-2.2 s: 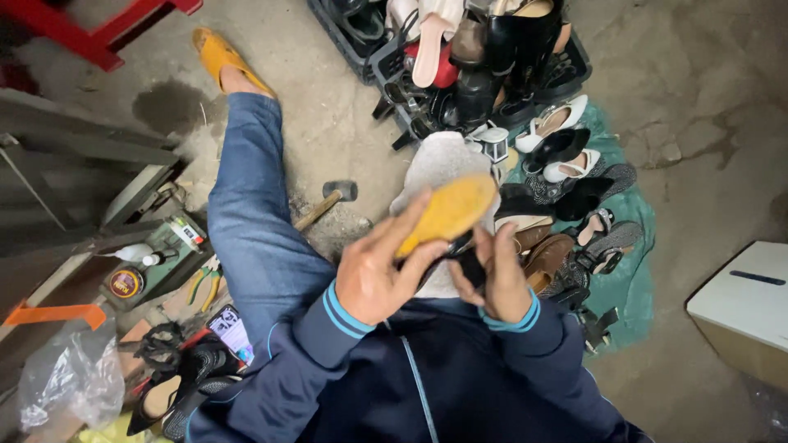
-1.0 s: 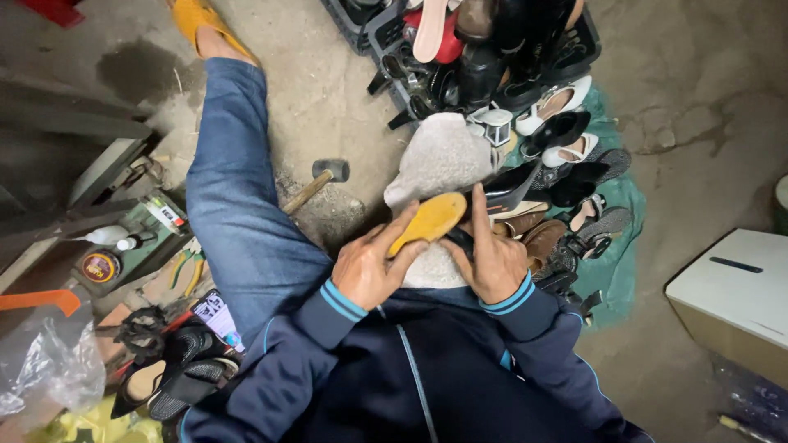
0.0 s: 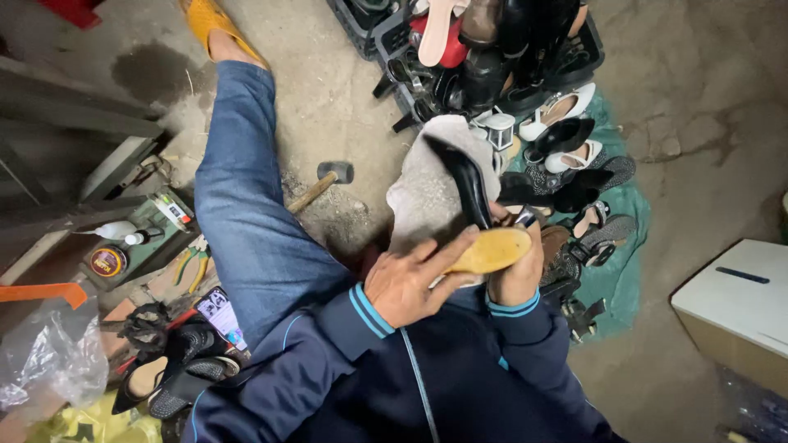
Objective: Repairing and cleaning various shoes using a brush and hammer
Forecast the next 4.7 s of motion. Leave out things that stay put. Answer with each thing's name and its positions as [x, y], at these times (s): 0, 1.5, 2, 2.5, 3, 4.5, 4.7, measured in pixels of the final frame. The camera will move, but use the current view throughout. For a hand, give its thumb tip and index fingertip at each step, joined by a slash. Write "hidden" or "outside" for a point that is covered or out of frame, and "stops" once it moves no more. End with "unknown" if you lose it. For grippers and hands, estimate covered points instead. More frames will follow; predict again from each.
yellow wooden shoe brush: [485, 252] [489, 241] [422, 157] [414, 148] [470, 195] [473, 203] [490, 194]
glossy black high-heeled pump: [468, 185] [457, 182] [476, 196] [477, 181] [483, 180] [503, 197] [493, 204]
left hand: [470, 280]/[474, 233] [472, 269]/[476, 221] [423, 182]/[411, 142] [416, 169]/[401, 133] [465, 223]/[464, 171] [469, 229]/[452, 184] [481, 224]/[467, 176]
right hand: [525, 227]/[504, 221] [508, 204]/[499, 196] [526, 217]/[505, 217] [501, 239]/[495, 209] [501, 232]/[485, 236] [546, 231]/[482, 223] [552, 238]/[483, 233]

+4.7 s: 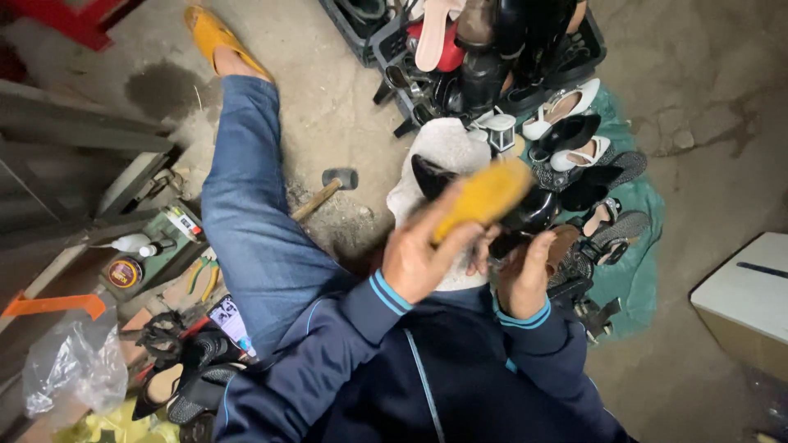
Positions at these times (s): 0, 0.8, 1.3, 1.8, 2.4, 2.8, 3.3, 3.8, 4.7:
yellow wooden shoe brush: [485, 198] [349, 166] [372, 178] [367, 190] stops
rubber mallet with wooden handle: [330, 187] [330, 187] [330, 187] [329, 187] [365, 146] [436, 174] [435, 171] [441, 163] [445, 151]
glossy black high-heeled pump: [492, 207] [514, 206] [500, 185] [496, 174] [448, 188] [470, 204] [519, 189] [496, 200] [488, 205]
left hand: [479, 228]/[463, 181] [353, 185]/[330, 162] [368, 199]/[361, 188] [330, 213]/[327, 201] [359, 187]/[352, 157] [408, 203]/[410, 177] [404, 199]/[411, 189] [415, 186]/[420, 181] [417, 168]/[420, 154]
right hand: [554, 240]/[484, 235] [568, 241]/[511, 247] [521, 207]/[523, 181] [518, 196]/[521, 173] [480, 240]/[459, 217] [487, 243]/[509, 214] [525, 224]/[541, 192] [510, 231]/[527, 197] [501, 229]/[518, 199]

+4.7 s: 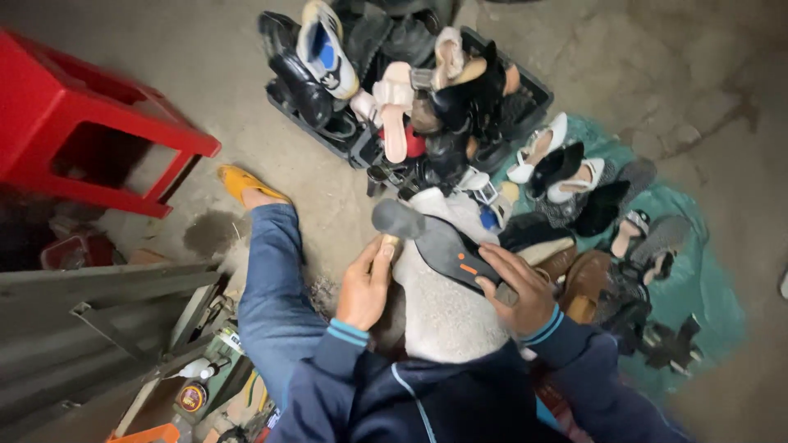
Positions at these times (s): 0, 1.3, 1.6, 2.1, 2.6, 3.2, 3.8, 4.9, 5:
rubber mallet with wooden handle: [395, 230] [413, 246] [414, 270] [411, 278] [419, 251] [369, 235] [376, 242] [271, 271] [280, 258]
glossy black high-heeled pump: [459, 261] [450, 231] [440, 223] [438, 227] [444, 249] [454, 262] [466, 268] [409, 73] [391, 81]
left hand: [388, 246]/[391, 232] [406, 266]/[405, 254] [408, 288]/[406, 280] [407, 300]/[404, 278] [409, 275]/[412, 261] [365, 255]/[376, 281] [370, 263]/[372, 289] [287, 281]/[291, 291] [297, 272]/[299, 274]
right hand: [479, 279]/[482, 249] [450, 271]/[469, 222] [446, 274]/[471, 219] [445, 278]/[471, 222] [454, 285]/[463, 227] [488, 297]/[484, 241] [484, 298]/[485, 247] [410, 50]/[404, 68] [395, 63]/[376, 76]

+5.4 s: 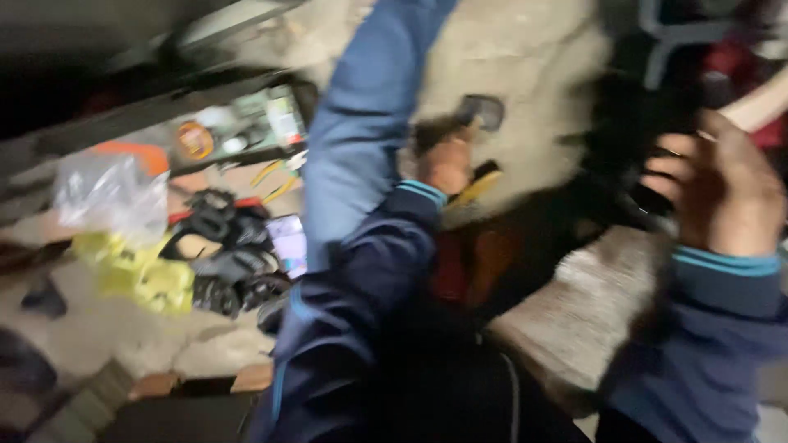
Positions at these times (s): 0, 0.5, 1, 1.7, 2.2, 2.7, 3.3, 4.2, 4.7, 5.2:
rubber mallet with wooden handle: [475, 121] [453, 129] [453, 129] [453, 129] [453, 129] [453, 129] [443, 136] [589, 206] outside outside
black block-heel pump with tan insole: [193, 245] [193, 245] [193, 245] [187, 244] [314, 287] [781, 394] [735, 308] outside [749, 422] [761, 433]
left hand: [459, 161]/[478, 127] [464, 154]/[462, 146] [206, 242]/[199, 240] [197, 242]/[183, 236] [332, 367]/[335, 370] [593, 333]/[594, 315] [446, 169]/[434, 170] [547, 200]/[522, 234] [604, 430]/[562, 439] [551, 437]/outside
right hand: [723, 135]/[696, 117] [689, 244]/[714, 180] [758, 233]/[744, 216] [758, 380]/[737, 339] [532, 382]/[494, 318] outside outside outside outside outside

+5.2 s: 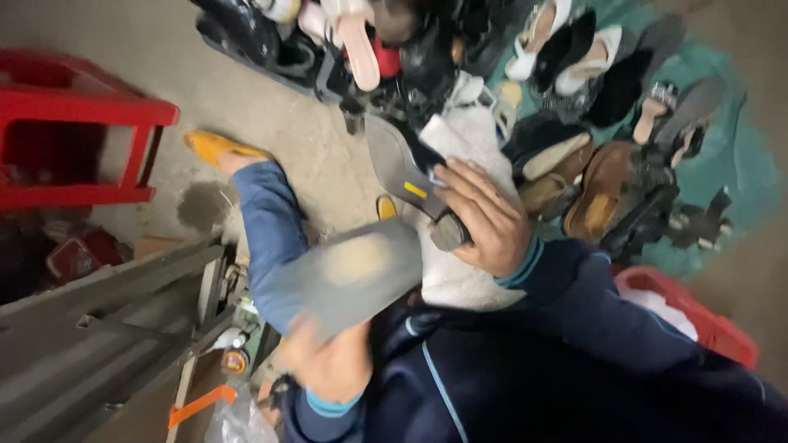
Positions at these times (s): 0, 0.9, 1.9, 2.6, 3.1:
rubber mallet with wooden handle: [351, 281] [389, 304] [422, 262] [396, 262] [409, 223]
black block-heel pump with tan insole: [412, 180] [414, 186] [406, 184] [443, 167] [438, 166]
left hand: [362, 302]/[350, 309] [390, 321]/[383, 314] [415, 280]/[412, 294] [407, 271]/[404, 267] [403, 251]/[397, 223]
right hand: [456, 218]/[438, 189] [424, 228]/[444, 211] [425, 237]/[446, 216] [505, 222]/[487, 208] [450, 218]/[481, 198]

